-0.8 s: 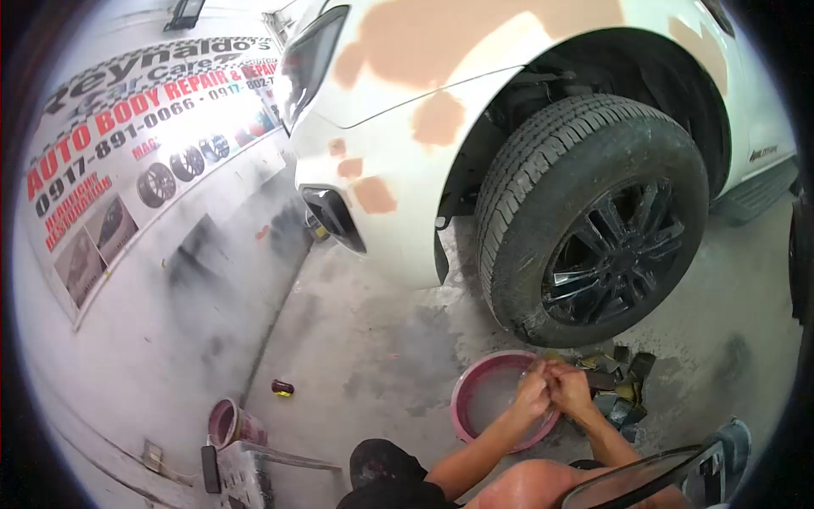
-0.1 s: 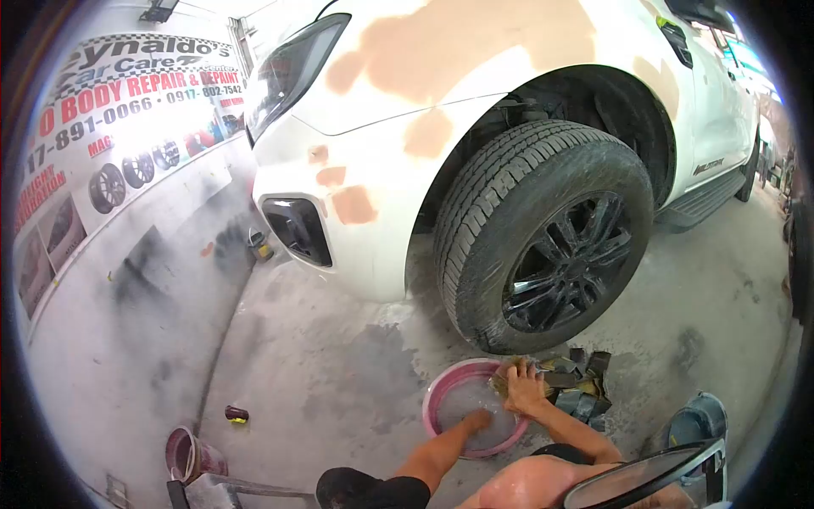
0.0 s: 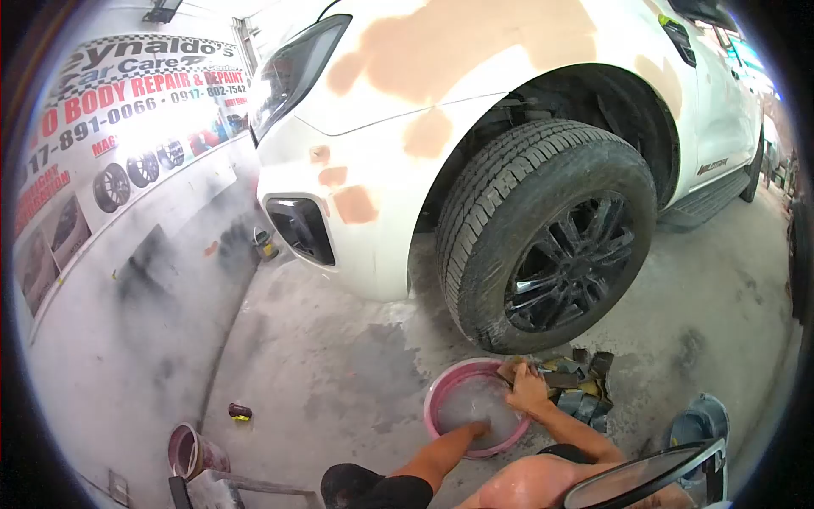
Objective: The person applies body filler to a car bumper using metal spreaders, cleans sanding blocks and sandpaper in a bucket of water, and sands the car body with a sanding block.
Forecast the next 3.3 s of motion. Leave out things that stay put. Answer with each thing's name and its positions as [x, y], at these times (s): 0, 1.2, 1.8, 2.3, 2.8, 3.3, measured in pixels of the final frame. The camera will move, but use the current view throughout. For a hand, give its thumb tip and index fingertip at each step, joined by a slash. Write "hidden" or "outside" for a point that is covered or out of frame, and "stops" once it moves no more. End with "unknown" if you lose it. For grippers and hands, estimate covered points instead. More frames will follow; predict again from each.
sanding block wrapped in sandpaper: [511, 370] [512, 384] [509, 382] [510, 385] [509, 384] [487, 407]
pink sponge cloth: hidden hidden hidden hidden [442, 179] [450, 301]
left hand: [497, 420]/[495, 425] [503, 432]/[497, 432] [476, 425]/[471, 428] [469, 443]/[467, 440] [446, 189]/[450, 164] [449, 300]/[455, 295]
right hand: [506, 391]/[519, 367] [513, 399]/[511, 378] [512, 397]/[511, 375] [512, 393]/[511, 373] [511, 393]/[513, 373] [494, 413]/[494, 407]

